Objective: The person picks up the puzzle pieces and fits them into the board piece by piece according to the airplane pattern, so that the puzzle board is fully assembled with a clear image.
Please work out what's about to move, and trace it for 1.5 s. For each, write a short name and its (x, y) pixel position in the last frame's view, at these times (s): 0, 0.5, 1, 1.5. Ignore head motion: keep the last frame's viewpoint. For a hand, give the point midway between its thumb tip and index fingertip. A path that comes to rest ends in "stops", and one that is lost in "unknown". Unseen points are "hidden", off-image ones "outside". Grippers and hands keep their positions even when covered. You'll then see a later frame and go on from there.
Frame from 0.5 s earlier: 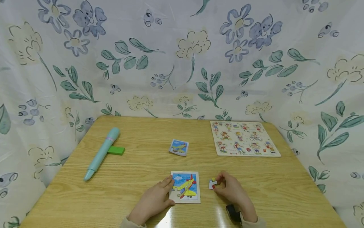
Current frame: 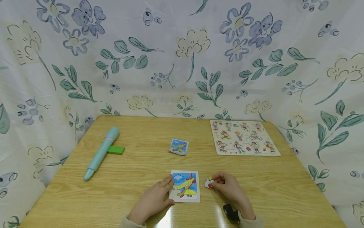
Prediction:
small white, red and yellow puzzle piece: (209, 183) (193, 177) (175, 194) (175, 194)
right hand: (208, 182) (191, 178) (173, 194) (173, 195)

